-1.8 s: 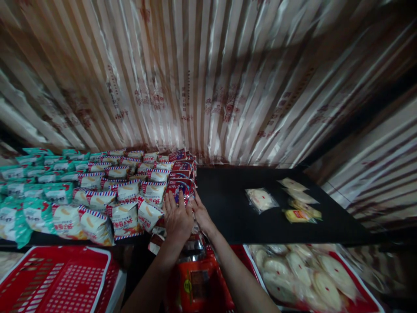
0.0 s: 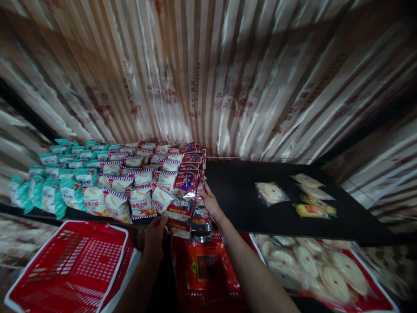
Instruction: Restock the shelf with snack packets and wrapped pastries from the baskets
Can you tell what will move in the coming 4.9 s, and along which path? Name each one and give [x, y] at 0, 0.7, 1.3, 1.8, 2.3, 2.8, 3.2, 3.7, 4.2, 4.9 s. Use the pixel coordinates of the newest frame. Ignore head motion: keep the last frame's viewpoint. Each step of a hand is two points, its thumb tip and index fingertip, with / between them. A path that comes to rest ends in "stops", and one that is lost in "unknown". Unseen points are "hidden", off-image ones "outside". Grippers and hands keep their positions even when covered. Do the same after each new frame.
bunch of red foil snack packets: [184, 196] [189, 196] [192, 193] stops
left hand: [170, 214]/[169, 219] [177, 214]/[174, 220] [187, 215]/[185, 224] [184, 218]/[176, 212] [184, 216]/[181, 209] unknown
right hand: [199, 187]/[203, 180] [200, 187]/[203, 179] [209, 183]/[202, 179] [204, 184]/[202, 179] [207, 185]/[204, 179] [207, 186]/[204, 180] [206, 185]/[202, 180] [201, 187]/[202, 180] unknown

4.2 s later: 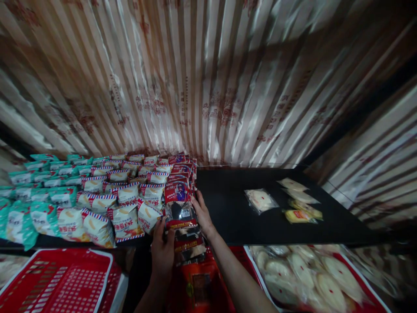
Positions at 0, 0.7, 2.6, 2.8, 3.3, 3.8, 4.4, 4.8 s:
bunch of red foil snack packets: [180, 206] [180, 207] [181, 204] [181, 202] [181, 203] [181, 204] [187, 212] [177, 208]
left hand: [171, 227]/[167, 219] [173, 226]/[168, 216] [193, 235]/[185, 213] [190, 229]/[182, 210] [185, 223]/[179, 204] [184, 221]/[178, 202] [184, 182]/[185, 172] [182, 152]/[183, 152]

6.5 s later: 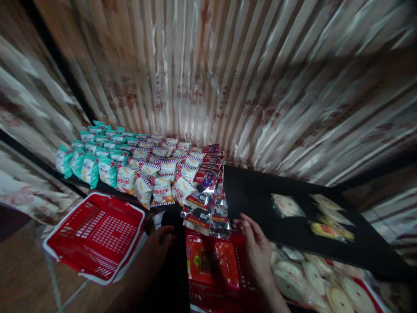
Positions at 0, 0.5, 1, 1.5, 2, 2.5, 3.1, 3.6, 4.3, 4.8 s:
white snack bag with striped edges: [143, 190] [143, 190] [144, 186] [146, 187] [146, 187] [144, 186] [143, 182] stops
left hand: [171, 235]/[173, 230] [141, 204]/[140, 200] [145, 198]/[134, 184] [145, 197]/[136, 184] [145, 195]/[135, 183] [145, 193]/[133, 181] [144, 188]/[132, 178] [142, 191]/[130, 179] stops
right hand: [244, 223]/[242, 216] [165, 225]/[160, 219] [153, 216]/[147, 215] [161, 190]/[157, 182] [161, 184]/[157, 172] [162, 183]/[160, 175] [161, 183]/[160, 178] [159, 184]/[160, 179] [160, 182]/[161, 179] [159, 183]/[160, 174]

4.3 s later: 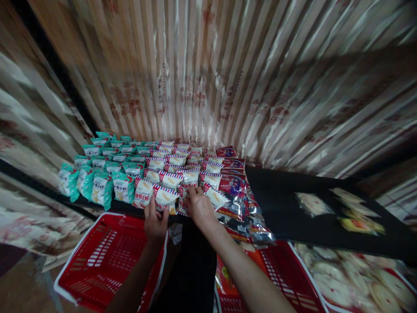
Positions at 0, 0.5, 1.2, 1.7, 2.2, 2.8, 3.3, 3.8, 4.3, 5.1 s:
left hand: [166, 206]/[153, 194] [168, 209]/[152, 197] [186, 227]/[185, 215] [187, 222]/[186, 209] [187, 223]/[188, 210] [186, 220]/[187, 208] [185, 220]/[186, 211] [183, 219]/[187, 212] stops
right hand: [189, 198]/[188, 194] [188, 199]/[186, 188] [221, 203]/[226, 189] [218, 194]/[216, 187] [202, 175]/[197, 170] [193, 171]/[190, 170] [197, 159]/[195, 162] [194, 161]/[192, 162] [193, 152]/[191, 153] [196, 160]/[194, 158]

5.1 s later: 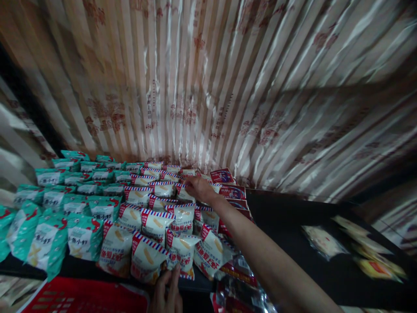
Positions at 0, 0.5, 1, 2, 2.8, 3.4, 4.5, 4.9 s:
bunch of red foil snack packets: [235, 250] [235, 250] [235, 250] [235, 250] [235, 250] [235, 250] [248, 256] [247, 259]
white snack bag with striped edges: [182, 254] [182, 252] [181, 250] [182, 254] [180, 254] [180, 256] [182, 266] [182, 266]
left hand: [168, 287]/[176, 271] [171, 289]/[178, 268] [172, 289]/[177, 267] [184, 288]/[193, 273] [180, 294]/[190, 272] [174, 293]/[186, 271] [140, 273]/[124, 256] outside
right hand: [188, 189]/[185, 187] [181, 200]/[180, 198] [184, 206]/[185, 207] [219, 214]/[214, 209] [218, 256]/[214, 236] [216, 247]/[210, 232] [247, 279]/[236, 259] [269, 277]/[266, 253]

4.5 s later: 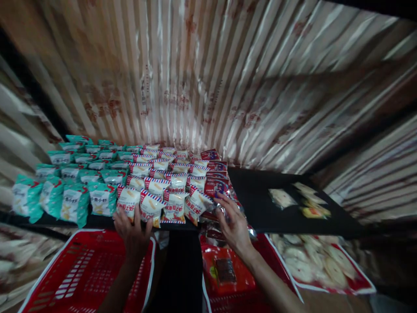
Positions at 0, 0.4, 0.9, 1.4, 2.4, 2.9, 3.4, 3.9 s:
bunch of red foil snack packets: [220, 195] [224, 203] [223, 206] [226, 207] [224, 207] stops
left hand: [149, 218]/[137, 205] [179, 254]/[184, 239] [214, 249]/[216, 231] [221, 249]/[221, 231] [202, 234]/[202, 221] [199, 219]/[207, 206] [197, 199]/[207, 193] [199, 194]/[196, 197]
right hand: [219, 209]/[214, 201] [236, 212]/[236, 201] [219, 198]/[230, 184] [222, 199]/[229, 185] [225, 201]/[228, 188] unknown

